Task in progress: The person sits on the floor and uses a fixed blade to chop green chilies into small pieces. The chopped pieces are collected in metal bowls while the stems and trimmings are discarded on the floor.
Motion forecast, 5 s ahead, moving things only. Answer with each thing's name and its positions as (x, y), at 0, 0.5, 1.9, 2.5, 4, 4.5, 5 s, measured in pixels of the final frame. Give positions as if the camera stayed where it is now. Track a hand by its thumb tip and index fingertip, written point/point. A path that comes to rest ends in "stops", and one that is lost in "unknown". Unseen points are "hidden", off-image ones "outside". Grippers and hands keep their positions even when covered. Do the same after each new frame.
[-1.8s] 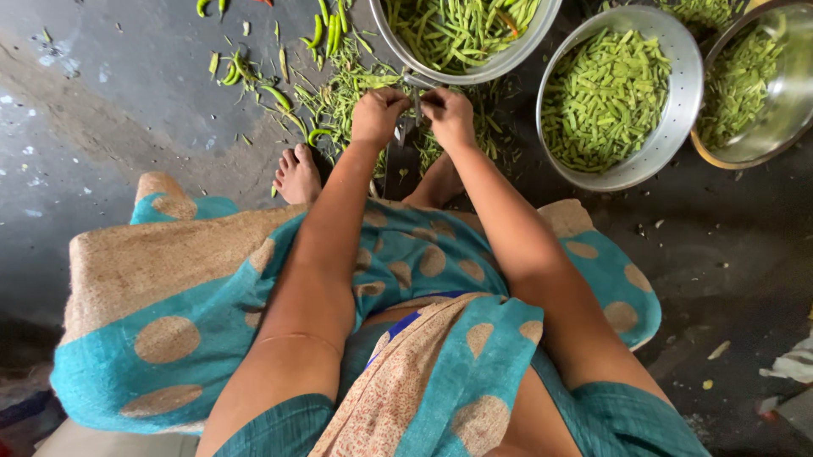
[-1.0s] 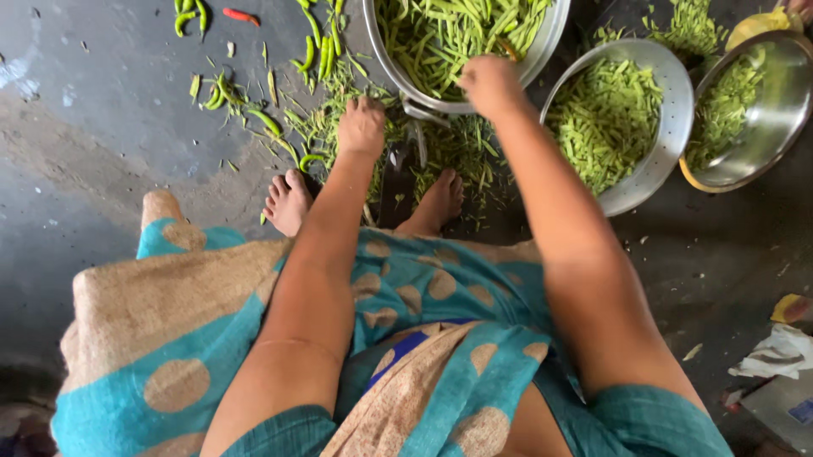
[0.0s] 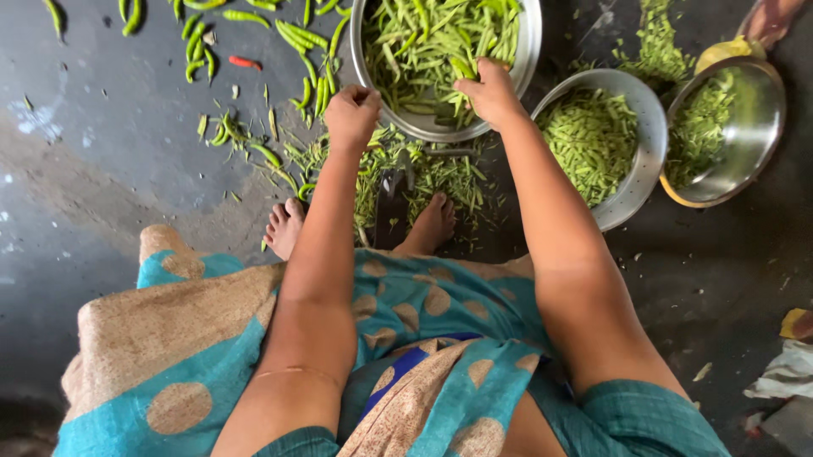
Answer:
large metal bowl of whole green pods: (446, 53) (446, 53) (446, 53) (448, 59) (456, 79) stops
handful of green pods: hidden (476, 79) (425, 122) (618, 403) (448, 124) (408, 114) (416, 295)
left hand: (375, 94)/(373, 95) (406, 59)/(428, 45) (430, 98)/(438, 109) (592, 294)/(572, 265) (449, 97)/(471, 107) (398, 86)/(409, 101) (402, 309)/(436, 268)
right hand: (456, 83)/(464, 70) (474, 74)/(472, 68) (420, 30)/(426, 37) (456, 106)/(469, 110) (441, 153)/(449, 139) (439, 151)/(437, 137) (516, 170)/(514, 158)

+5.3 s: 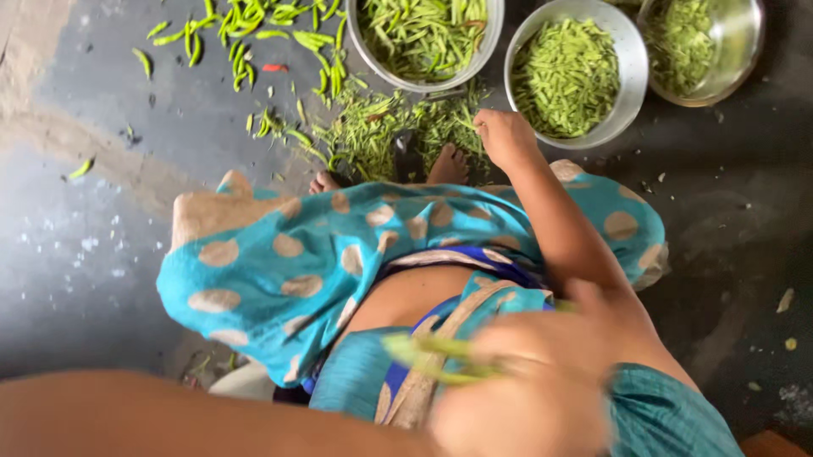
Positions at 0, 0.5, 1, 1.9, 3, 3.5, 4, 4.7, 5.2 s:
handful of green pods: (442, 358) (581, 320) (395, 106) (384, 116) (404, 119) (396, 124) (402, 125) (369, 91) (411, 140)
single green pod: (475, 123) (454, 162) (422, 135) hidden hidden hidden hidden hidden hidden
left hand: (548, 316)/(553, 291) (545, 287)/(572, 268) (417, 109)/(406, 112) (389, 117)/(381, 117) (408, 123)/(397, 115) (405, 134)/(402, 132) (410, 131)/(404, 125) (381, 102)/(373, 104) (423, 160)/(418, 163)
right hand: (477, 126)/(477, 123) (464, 149)/(463, 148) (439, 133)/(438, 131) (447, 104)/(446, 102) (430, 122)/(425, 115) (442, 129)/(440, 123) (428, 134)/(426, 127) (466, 88)/(465, 88) (429, 153)/(426, 148)

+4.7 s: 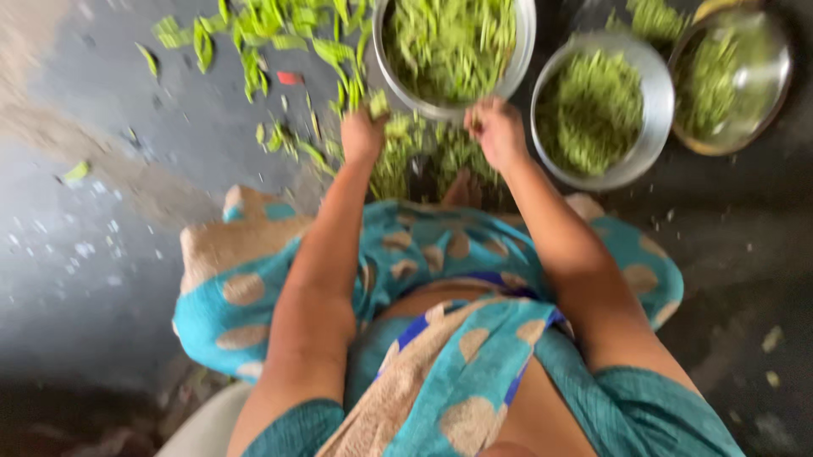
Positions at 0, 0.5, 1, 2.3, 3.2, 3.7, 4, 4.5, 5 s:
handful of green pods: (377, 105) (417, 158) (410, 142) (414, 145) (409, 150) (413, 144) (414, 138) (400, 147) (415, 168)
left hand: (389, 118)/(381, 119) (428, 179)/(422, 181) (420, 154)/(410, 145) (423, 157)/(421, 154) (420, 163)/(417, 156) (424, 157)/(420, 148) (418, 145)/(414, 138) (406, 154)/(400, 144) (422, 177)/(408, 169)
right hand: (479, 115)/(479, 115) (436, 173)/(432, 167) (441, 152)/(444, 145) (444, 150)/(441, 149) (459, 152)/(457, 148) (441, 156)/(442, 153) (444, 144)/(438, 138) (486, 131)/(487, 127) (431, 176)/(430, 172)

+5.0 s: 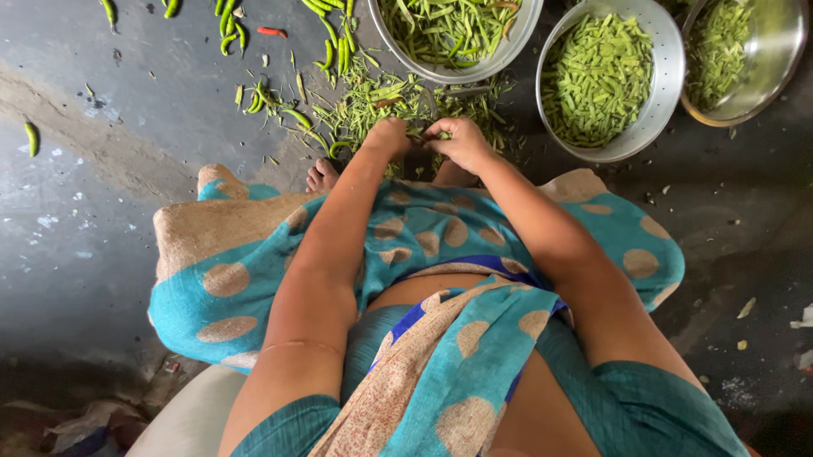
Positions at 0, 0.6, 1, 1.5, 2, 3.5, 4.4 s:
handful of green pods: (410, 133) (407, 115) (410, 105) (379, 73) (412, 114) (378, 96) (415, 105)
left hand: (418, 144)/(402, 135) (416, 127)/(409, 118) (417, 109)/(411, 102) (376, 81)/(377, 74) (421, 128)/(414, 120) (373, 98)/(370, 97) (413, 110)/(412, 105)
right hand: (428, 145)/(428, 140) (436, 126)/(443, 123) (441, 108)/(441, 99) (468, 76)/(465, 84) (432, 129)/(434, 121) (499, 54)/(496, 55) (439, 110)/(435, 107)

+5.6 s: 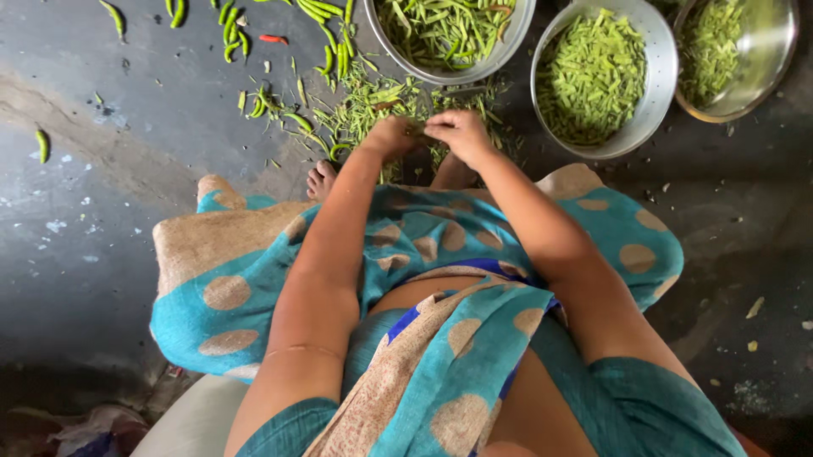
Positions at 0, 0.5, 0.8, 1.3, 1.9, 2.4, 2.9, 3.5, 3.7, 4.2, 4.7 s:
handful of green pods: (413, 128) (403, 121) (394, 118) (405, 101) (417, 104) (414, 104) (418, 97) (373, 56) (393, 77) (436, 122) (410, 124)
left hand: (424, 148)/(413, 140) (416, 132)/(403, 122) (405, 127)/(395, 124) (421, 113)/(416, 100) (415, 112)/(414, 109) (427, 118)/(424, 116) (426, 113)/(421, 101) (378, 64)/(374, 65) (403, 135)/(396, 132) (446, 150)/(433, 149) (419, 127)/(416, 124)
right hand: (429, 132)/(428, 127) (435, 125)/(439, 118) (434, 119)/(439, 108) (428, 112)/(427, 102) (433, 98)/(433, 90) (457, 104)/(451, 98) (442, 111)/(435, 96) (498, 50)/(498, 48) (472, 94)/(471, 95) (441, 130)/(433, 126) (448, 118)/(448, 119)

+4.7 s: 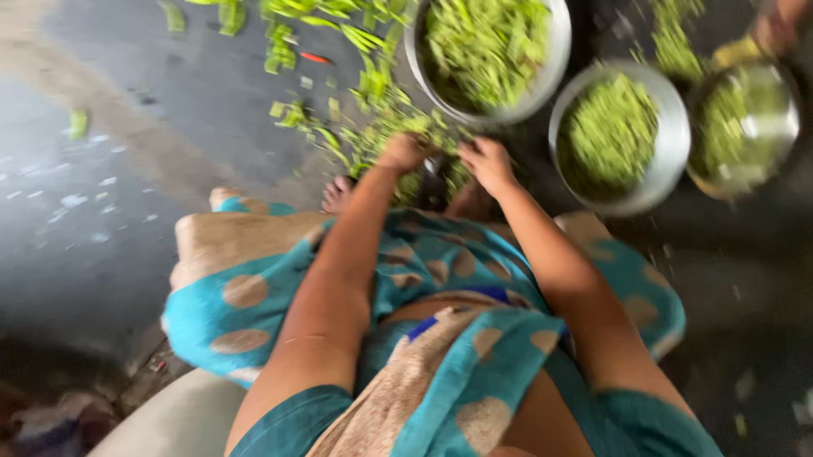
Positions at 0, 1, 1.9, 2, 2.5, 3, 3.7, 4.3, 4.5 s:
handful of green pods: (423, 145) (431, 126) (431, 133) (433, 136) (425, 124) (391, 110) (411, 135) (384, 99) (419, 151)
left hand: (432, 149)/(429, 146) (433, 140)/(433, 133) (439, 153)/(434, 145) (437, 154)/(434, 145) (433, 134)/(429, 126) (398, 111)/(393, 115) (418, 134)/(413, 130) (396, 103)/(396, 102) (429, 159)/(417, 153)
right hand: (461, 145)/(460, 145) (447, 135)/(443, 128) (437, 143)/(429, 134) (440, 139)/(433, 130) (444, 135)/(441, 127) (471, 112)/(470, 108) (441, 134)/(439, 131) (476, 116)/(474, 115) (441, 147)/(432, 152)

